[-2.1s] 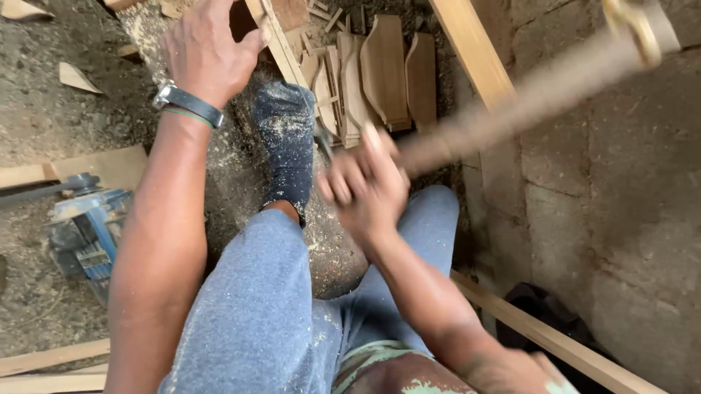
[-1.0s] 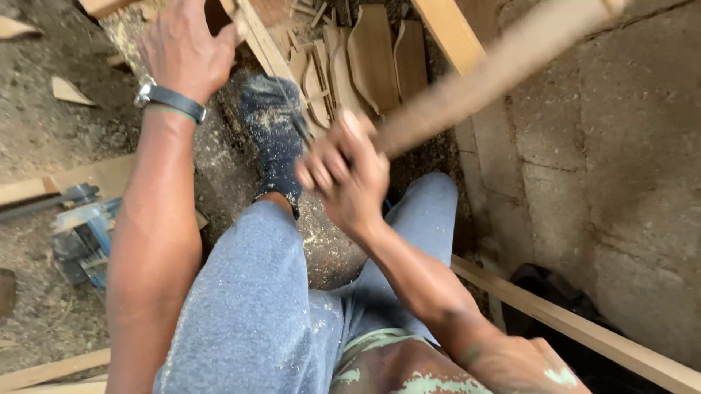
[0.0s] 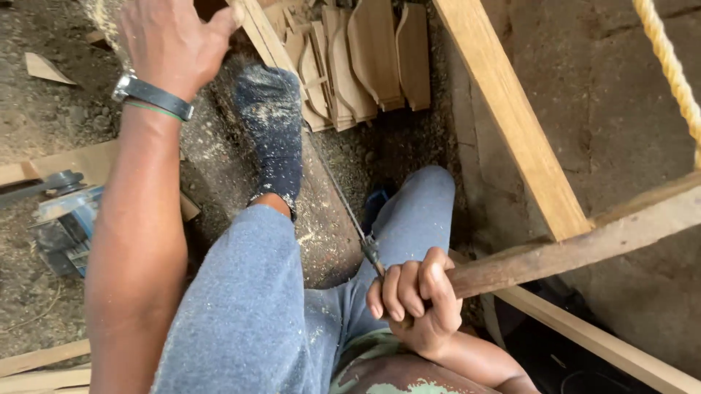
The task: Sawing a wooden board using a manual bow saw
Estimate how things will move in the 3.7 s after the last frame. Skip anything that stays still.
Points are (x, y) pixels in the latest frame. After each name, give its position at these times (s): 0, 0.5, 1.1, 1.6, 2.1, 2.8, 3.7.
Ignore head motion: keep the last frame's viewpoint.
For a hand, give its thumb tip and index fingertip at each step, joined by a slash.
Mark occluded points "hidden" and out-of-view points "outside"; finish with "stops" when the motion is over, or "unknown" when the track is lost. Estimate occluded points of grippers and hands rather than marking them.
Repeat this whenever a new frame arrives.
right hand: (427, 259)/(423, 286) (301, 45)/(296, 88) (328, 38)/(284, 55) (294, 32)/(302, 80) (292, 49)/(311, 77) (431, 274)/(424, 297) (408, 186)/(399, 222)

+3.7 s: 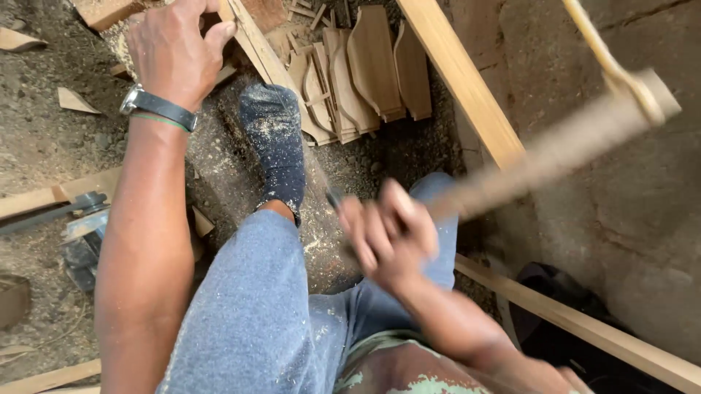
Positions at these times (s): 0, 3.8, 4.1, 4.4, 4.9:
right hand: (397, 195)/(392, 229) (436, 284)/(430, 308) (311, 78)/(320, 121) (298, 46)/(303, 83) (412, 245)/(415, 270)

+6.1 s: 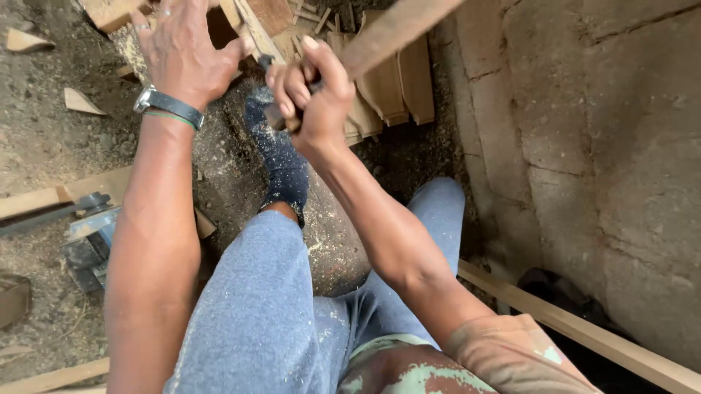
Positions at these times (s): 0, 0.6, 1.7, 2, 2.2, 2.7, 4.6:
left hand: (242, 38)/outside (252, 40)/outside stops
right hand: (308, 43)/(307, 98) (401, 194)/(402, 224) (405, 243)/(407, 249) (419, 273)/(421, 279) (425, 283)/(427, 291) (415, 280)/(417, 287) (421, 263)/(421, 291)

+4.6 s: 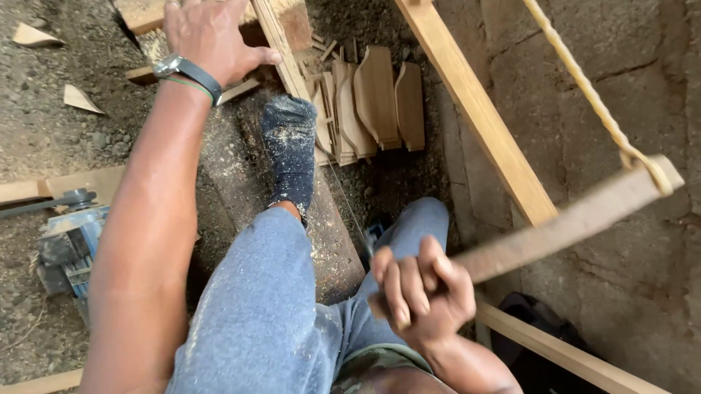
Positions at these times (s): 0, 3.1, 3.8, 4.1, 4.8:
right hand: (432, 253)/(430, 280) (440, 293)/(436, 317) (436, 275)/(432, 302) (355, 119)/(353, 158) (410, 230)/(408, 262)

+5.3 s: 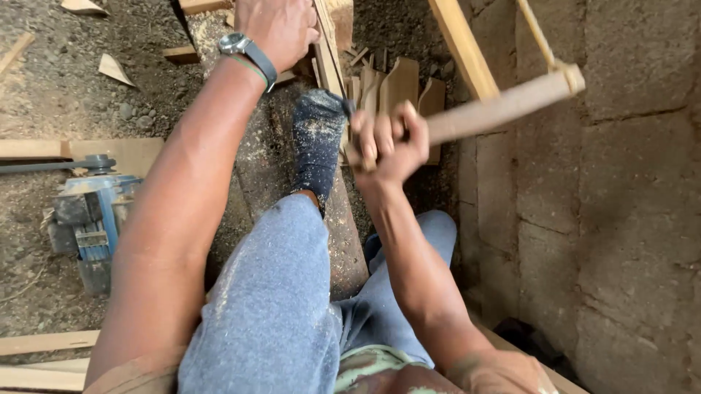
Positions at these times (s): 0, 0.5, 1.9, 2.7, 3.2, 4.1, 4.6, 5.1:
left hand: (317, 32)/(294, 37) (314, 33)/(300, 32) (310, 34)/(286, 41) (315, 35)/(300, 40) (313, 24)/(296, 37) (318, 28)/(307, 21) stops
right hand: (405, 114)/(402, 146) (462, 278)/(454, 301) (448, 250)/(441, 278) (459, 283)/(449, 304) (419, 151)/(408, 183) (449, 241)/(439, 266) (418, 110)/(405, 141) (432, 185)/(424, 212)

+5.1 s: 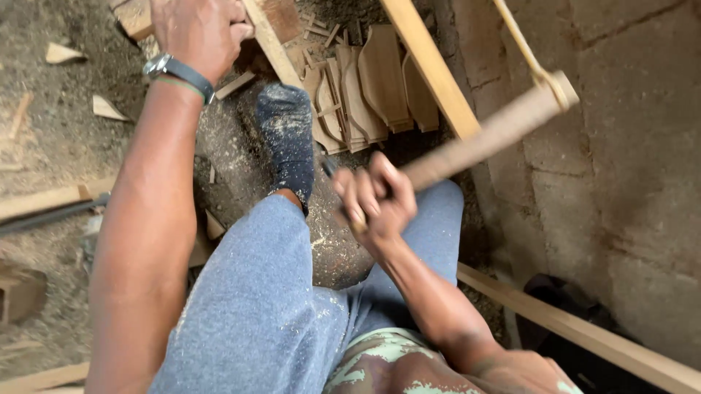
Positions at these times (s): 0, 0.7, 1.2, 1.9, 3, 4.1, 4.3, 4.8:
left hand: (246, 22)/(241, 24) (250, 20)/(239, 35) (258, 23)/(245, 13) (255, 23)/(243, 20) (265, 21)/(252, 34) (255, 21)/(245, 27) stops
right hand: (385, 166)/(384, 194) (362, 121)/(363, 157) (389, 178)/(387, 206) (407, 212)/(400, 231) (417, 230)/(419, 264) (340, 81)/(343, 116) (389, 182)/(392, 212) (344, 90)/(344, 127)

